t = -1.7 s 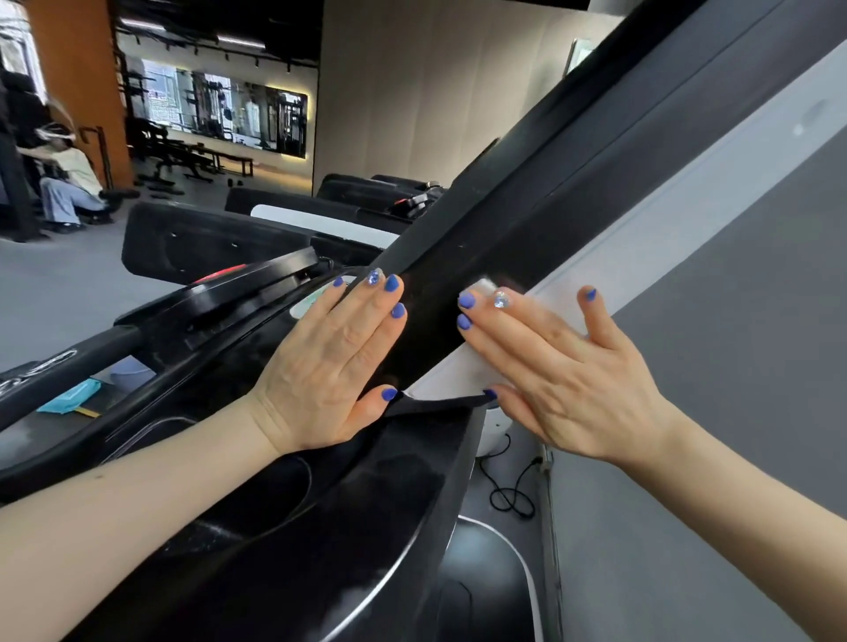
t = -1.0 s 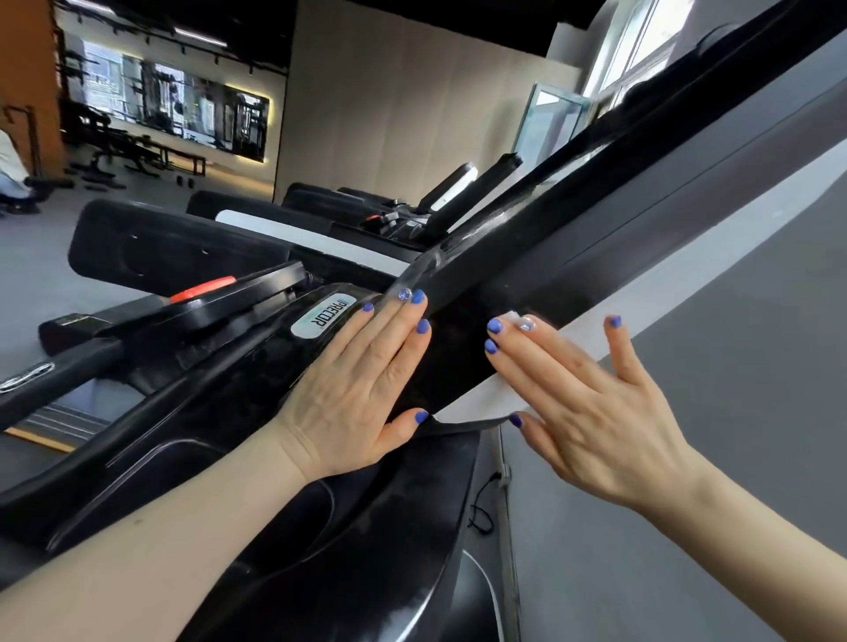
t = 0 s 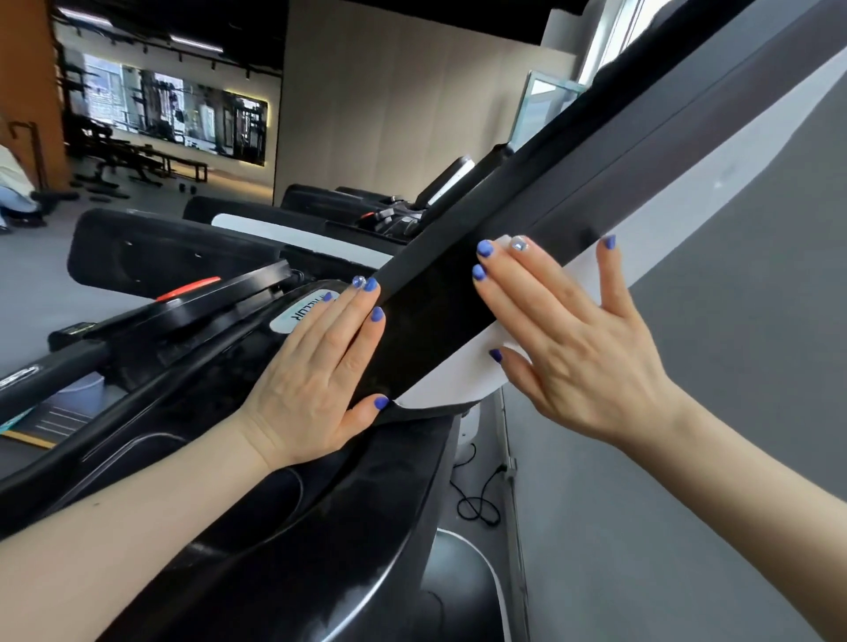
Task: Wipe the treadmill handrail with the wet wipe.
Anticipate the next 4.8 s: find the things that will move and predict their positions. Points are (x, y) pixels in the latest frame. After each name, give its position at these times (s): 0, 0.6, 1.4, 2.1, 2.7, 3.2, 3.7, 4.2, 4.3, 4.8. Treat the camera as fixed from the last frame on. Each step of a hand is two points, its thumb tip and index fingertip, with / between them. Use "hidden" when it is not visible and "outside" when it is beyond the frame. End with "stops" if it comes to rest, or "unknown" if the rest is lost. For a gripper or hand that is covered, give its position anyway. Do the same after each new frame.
white wet wipe: (503, 245) (524, 268) (540, 253) (576, 229) (580, 231) (622, 267) (610, 226) (659, 146) (677, 169) (528, 182)
left hand: (384, 373)/(376, 299) (450, 336)/(450, 262) (448, 343)/(456, 267) (443, 341)/(450, 265) (464, 318)/(469, 238) (467, 326)/(476, 242) (464, 326)/(476, 242) (465, 324)/(476, 241) (466, 324)/(477, 241) (465, 320)/(457, 231)
right hand: (507, 322)/(492, 247) (526, 334)/(521, 278) (522, 327)/(536, 268) (547, 307)/(569, 240) (551, 305)/(572, 236) (577, 333)/(596, 267) (568, 307)/(596, 228) (603, 251)/(650, 152) (622, 261)/(663, 169) (509, 285)/(512, 189)

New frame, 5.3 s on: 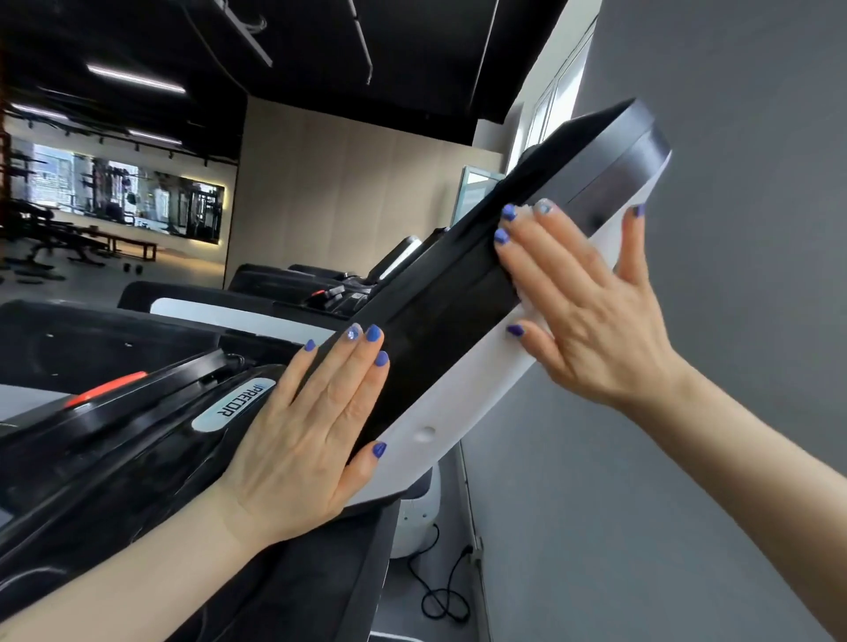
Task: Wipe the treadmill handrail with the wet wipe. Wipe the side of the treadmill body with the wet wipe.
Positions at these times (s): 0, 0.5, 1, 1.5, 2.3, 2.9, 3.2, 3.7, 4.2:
white wet wipe: (524, 213) (587, 196) (628, 175) (579, 253) (273, 466) outside outside outside outside
left hand: (378, 420)/(374, 337) (445, 371)/(451, 293) (445, 378)/(456, 299) (454, 381)/(447, 301) (110, 558)/(175, 456) outside outside outside outside
right hand: (510, 302)/(508, 217) (579, 200)/(568, 127) (601, 253)/(620, 166) (548, 321)/(560, 259) (343, 485)/(296, 466) outside outside outside outside

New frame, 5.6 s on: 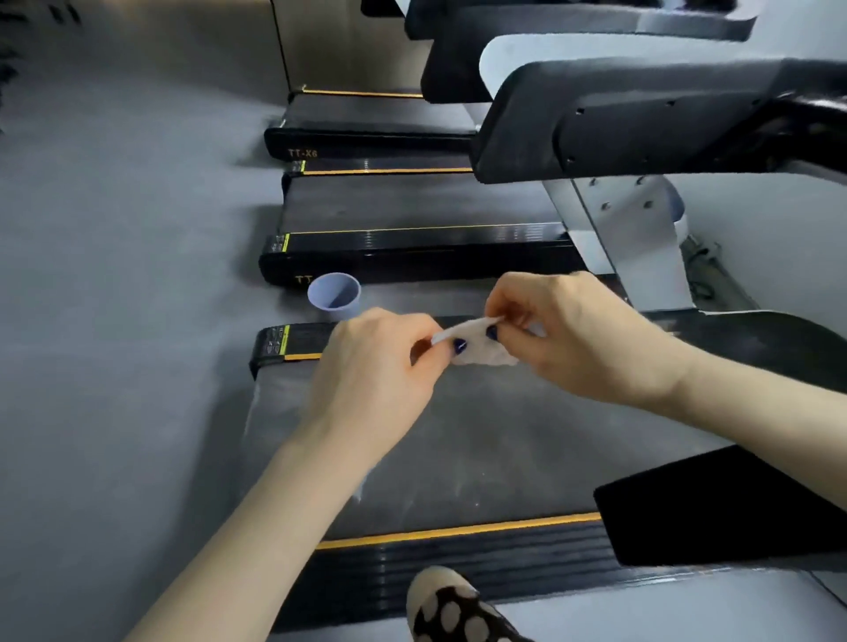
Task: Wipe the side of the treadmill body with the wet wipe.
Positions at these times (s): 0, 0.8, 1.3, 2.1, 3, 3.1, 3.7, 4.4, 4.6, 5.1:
white wet wipe: (479, 344) (515, 136) (642, 6) outside outside outside outside outside outside outside
left hand: (445, 336)/(438, 358) (501, 128)/(498, 130) (621, 18)/(621, 9) outside outside outside outside outside outside outside
right hand: (500, 322)/(496, 322) (532, 135)/(517, 133) (654, 5)/outside outside outside outside outside outside outside outside

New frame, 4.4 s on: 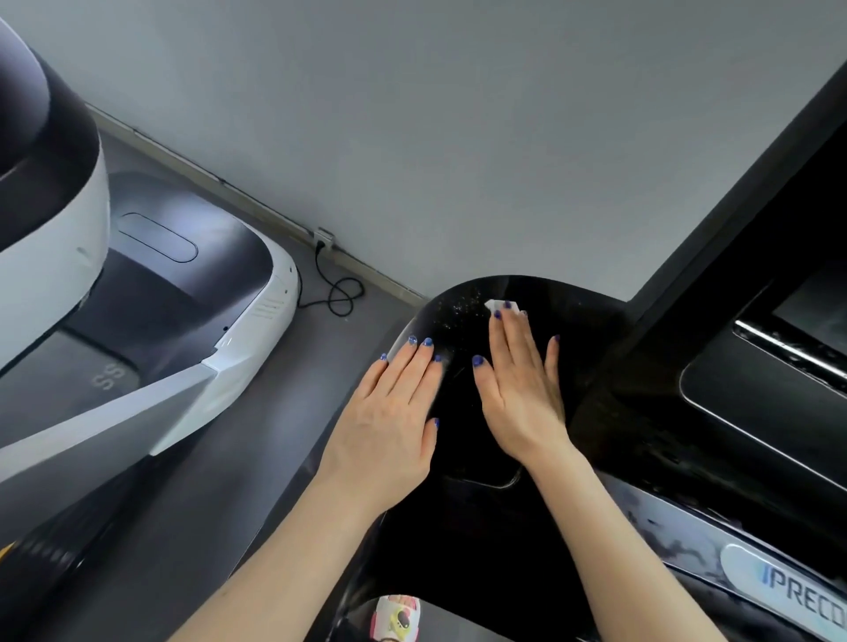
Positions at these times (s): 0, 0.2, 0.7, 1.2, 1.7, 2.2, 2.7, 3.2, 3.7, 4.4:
white wet wipe: (500, 307) (491, 311) (468, 321) (442, 313) (420, 329) (397, 345) (411, 413) (394, 434) (377, 457) (358, 432)
left hand: (430, 419)/(432, 359) (428, 420)/(434, 358) (412, 434)/(406, 371) (398, 474)/(374, 405) (390, 485)/(368, 413) (348, 550)/(319, 470) (351, 554)/(319, 471) (352, 554)/(321, 468) outside/(262, 555) outside/(267, 551)
right hand: (484, 357)/(498, 309) (473, 286)/(490, 261) (461, 374)/(463, 321) (427, 360)/(441, 310) (403, 320)/(412, 290) (397, 402)/(400, 340) (415, 492)/(407, 404) (365, 369)/(373, 329) (370, 534)/(375, 440) (343, 491)/(363, 412)

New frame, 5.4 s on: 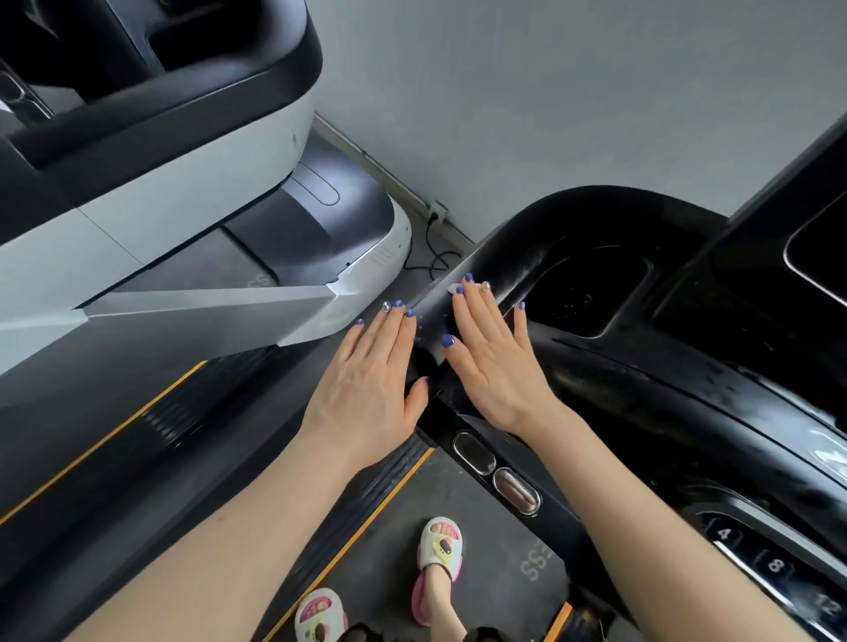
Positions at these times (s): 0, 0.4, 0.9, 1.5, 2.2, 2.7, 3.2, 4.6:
white wet wipe: (457, 287) (474, 261) (535, 274) (516, 286) (497, 326) (468, 346) (453, 302) hidden
left hand: (419, 376)/(404, 316) (417, 376)/(402, 320) (419, 376)/(401, 320) (423, 377)/(404, 319) (402, 404)/(400, 333) (400, 408)/(398, 337) (394, 415)/(389, 345) (373, 435)/(367, 362)
right hand: (450, 339)/(461, 286) (498, 297)/(467, 262) (544, 264)/(537, 267) (532, 283)/(516, 269) (501, 356)/(515, 301) (459, 373)/(469, 344) (460, 325)/(459, 299) (425, 272)/(441, 262)

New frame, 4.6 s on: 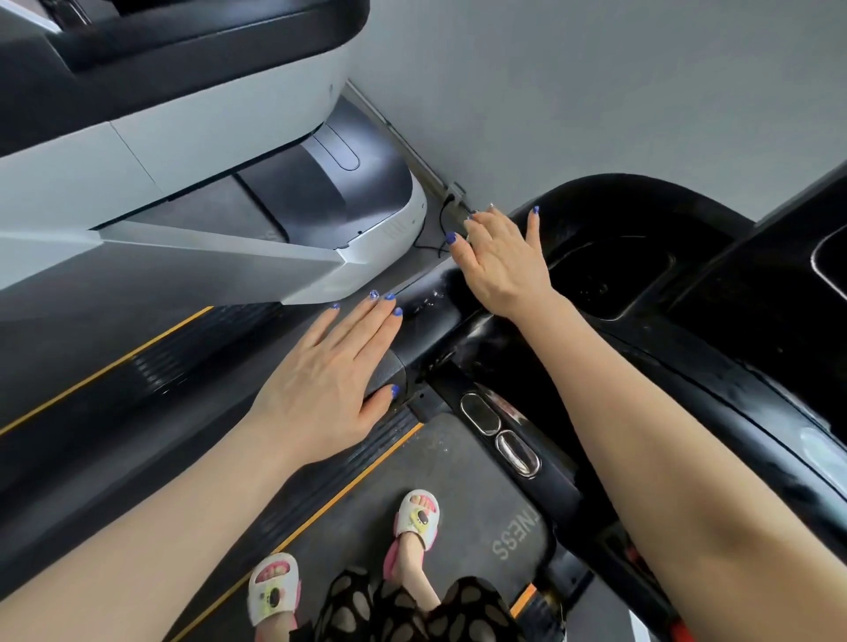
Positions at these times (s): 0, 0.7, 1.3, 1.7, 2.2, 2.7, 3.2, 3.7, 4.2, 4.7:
white wet wipe: hidden hidden (450, 284) (444, 285) (436, 287) (427, 266) (412, 313) (412, 342) (411, 367) (470, 327)
left hand: (387, 381)/(388, 312) (387, 384)/(386, 314) (360, 401)/(362, 326) (359, 402)/(359, 328) (359, 401)/(361, 328) (360, 406)/(361, 329) (329, 432)/(326, 352) stops
right hand: (455, 232)/(469, 228) (439, 246)/(455, 243) (425, 350)/(453, 283) (424, 250)/(436, 249) (411, 346)/(443, 281) (400, 304)/(428, 262) (383, 367)/(420, 306) (381, 306)/(400, 269) (433, 371)/(397, 324) (484, 350)/(471, 343)

